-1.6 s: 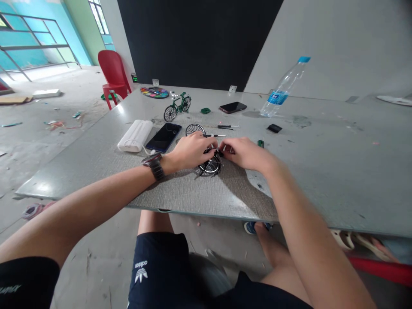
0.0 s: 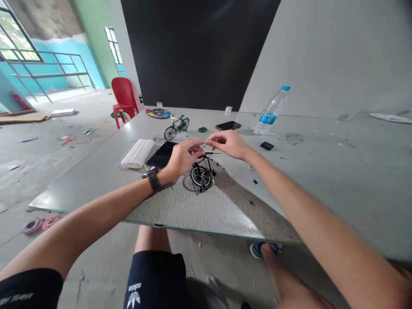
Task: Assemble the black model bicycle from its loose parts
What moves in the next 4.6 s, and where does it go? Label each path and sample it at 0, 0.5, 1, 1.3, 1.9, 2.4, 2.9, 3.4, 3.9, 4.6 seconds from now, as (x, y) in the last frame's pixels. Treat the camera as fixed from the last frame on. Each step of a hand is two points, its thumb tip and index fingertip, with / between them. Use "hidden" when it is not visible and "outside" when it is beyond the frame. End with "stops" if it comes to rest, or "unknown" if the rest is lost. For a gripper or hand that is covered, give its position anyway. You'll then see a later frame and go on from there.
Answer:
silver model handlebar: (203, 147) (206, 150) (208, 146) (203, 143) (203, 145) (204, 145) (204, 145) (212, 154) stops
left hand: (204, 151)/(206, 145) (205, 155)/(207, 149) (210, 152)/(209, 151) (206, 147)/(204, 147) (205, 150)/(203, 149) (206, 150)/(203, 150) (207, 151)/(203, 150) (215, 161)/(212, 157) stops
right hand: (205, 143)/(205, 146) (209, 147)/(206, 150) (212, 141)/(205, 140) (226, 151)/(221, 152) (226, 166)/(220, 168) (226, 166)/(222, 170) (224, 164)/(221, 168) (222, 154)/(216, 155) (222, 158)/(212, 158) (221, 159)/(213, 158)

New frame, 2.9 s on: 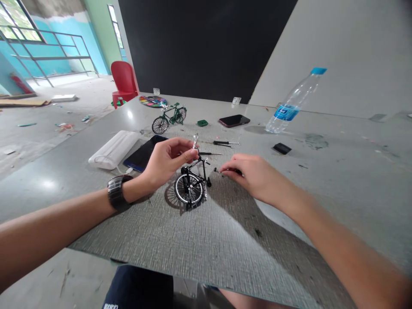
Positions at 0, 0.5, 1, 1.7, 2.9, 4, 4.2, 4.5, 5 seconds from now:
silver model handlebar: (196, 143) (205, 158) (204, 160) stops
left hand: (199, 152)/(195, 150) (208, 168)/(206, 162) (211, 171)/(204, 163) (211, 170)/(203, 164) (209, 171)/(201, 165) (208, 169)/(199, 165) stops
right hand: (223, 170)/(219, 174) (220, 160)/(211, 160) (219, 166)/(205, 165) (217, 167)/(206, 164) (214, 167)/(207, 164) (218, 165)/(210, 161) (218, 166)/(209, 163) (217, 166)/(206, 163) (222, 161)/(213, 161)

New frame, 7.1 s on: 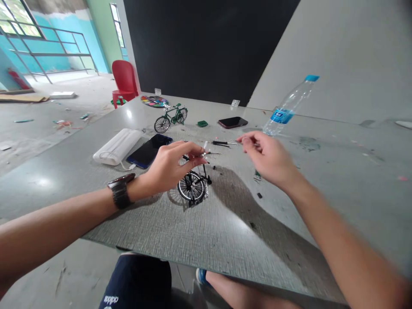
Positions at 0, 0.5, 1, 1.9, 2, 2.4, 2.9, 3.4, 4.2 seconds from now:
silver model handlebar: (205, 150) (208, 157) (209, 159) (218, 167) (218, 166) (219, 168) (218, 175) (204, 153) (202, 153)
small black handlebar grip: (259, 195) (259, 195) (263, 199) (227, 164) (227, 163) (226, 165) (227, 175) (212, 145) (207, 143)
left hand: (204, 160)/(203, 157) (206, 165)/(205, 160) (207, 169)/(207, 164) (209, 173)/(216, 169) (209, 173)/(216, 169) (209, 173)/(217, 171) (209, 175)/(219, 180) (204, 156)/(208, 155) (207, 157)/(207, 158)
right hand: (237, 139)/(235, 145) (253, 195)/(256, 190) (263, 200)/(272, 199) (222, 168)/(227, 164) (222, 166)/(227, 164) (222, 168)/(226, 164) (221, 181)/(217, 172) (220, 161)/(218, 160) (216, 161)/(219, 162)

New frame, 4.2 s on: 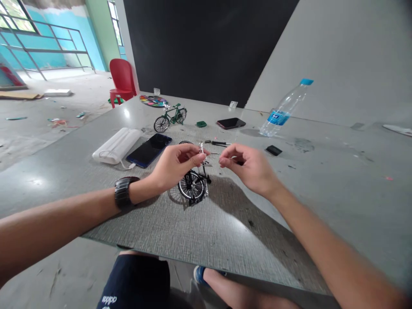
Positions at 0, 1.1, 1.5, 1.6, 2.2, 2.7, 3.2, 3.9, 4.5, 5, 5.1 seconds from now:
silver model handlebar: (203, 152) (203, 153) (203, 154) (202, 154) (202, 153) (206, 157) (201, 148) (208, 158) (225, 149) (220, 148) (218, 149)
small black handlebar grip: (208, 142) (207, 142) (206, 140) (206, 141) (205, 140) (206, 140) (207, 139) (214, 137) (221, 136) (217, 135) (214, 137)
small black handlebar grip: (221, 164) (213, 162) (213, 163) (213, 163) (213, 163) (214, 170) hidden hidden hidden hidden hidden
left hand: (208, 156)/(207, 157) (207, 157)/(206, 157) (206, 155)/(206, 157) (206, 155)/(206, 157) (205, 154)/(205, 157) (209, 159)/(209, 163) (205, 151)/(205, 154) (210, 159)/(207, 166) (203, 162)/(186, 143) (198, 167)/(194, 147) (197, 166)/(195, 148)
right hand: (216, 160)/(219, 161) (213, 162)/(207, 160) (211, 163)/(210, 162) (211, 164)/(210, 162) (210, 166)/(212, 164) (213, 170)/(216, 164) (220, 163)/(222, 157) (206, 165)/(204, 155) (224, 145)/(218, 146) (222, 148)/(217, 145) (221, 149)/(214, 145)

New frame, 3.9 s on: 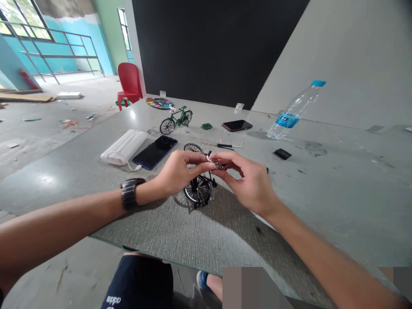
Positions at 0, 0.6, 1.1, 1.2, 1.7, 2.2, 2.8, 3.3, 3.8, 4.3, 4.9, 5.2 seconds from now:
black model bicycle: (198, 181) (197, 176) (194, 175) (194, 175) (200, 167) (205, 160) (202, 172) (202, 174) stops
silver model handlebar: (214, 162) (232, 153) (227, 152) (225, 154) (233, 151) (232, 149) (234, 150) (235, 150) (230, 154) (235, 150) (230, 156) (230, 156)
left hand: (216, 163)/(213, 170) (209, 166)/(191, 146) (203, 171)/(200, 150) (202, 169)/(200, 151) (207, 167)/(203, 146) (211, 158)/(200, 144) (211, 158)/(210, 147) (212, 160)/(210, 150) (212, 161)/(210, 150) (211, 158)/(208, 149) (212, 162)/(209, 153) (212, 162)/(209, 152)
right hand: (212, 169)/(210, 159) (231, 150)/(225, 150) (229, 152)/(224, 149) (228, 154)/(220, 149) (229, 153)/(228, 147) (230, 149)/(232, 152) (228, 155)/(229, 149) (224, 157)/(229, 152) (231, 151)/(229, 147) (229, 153)/(230, 148) (228, 157)/(226, 153) (227, 158)/(225, 152)

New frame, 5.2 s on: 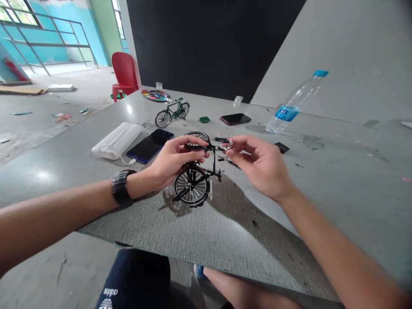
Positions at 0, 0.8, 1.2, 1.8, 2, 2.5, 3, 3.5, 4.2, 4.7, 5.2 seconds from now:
black model bicycle: (196, 168) (195, 169) (195, 169) (194, 172) (193, 172) (195, 174) (194, 172) (193, 172) (192, 181) stops
silver model handlebar: (228, 149) (225, 150) (224, 152) (228, 155) (226, 154) (223, 157) (224, 158) (223, 161) (214, 165) (212, 166) (210, 169)
left hand: (209, 154)/(206, 145) (208, 156)/(206, 145) (208, 155)/(206, 145) (208, 159)/(208, 148) (207, 159)/(207, 148) (210, 161)/(208, 150) (208, 158)/(206, 148) (207, 161)/(206, 151) (209, 169)/(208, 160) (209, 171)/(208, 164) (204, 174)/(208, 166)
right hand: (225, 151)/(223, 144) (224, 152)/(219, 147) (224, 152)/(219, 146) (224, 154)/(216, 152) (222, 154)/(214, 151) (222, 158)/(218, 154) (222, 154)/(217, 152) (220, 160)/(216, 157) (212, 168)/(209, 164) (210, 169)/(208, 169) (212, 171)/(208, 173)

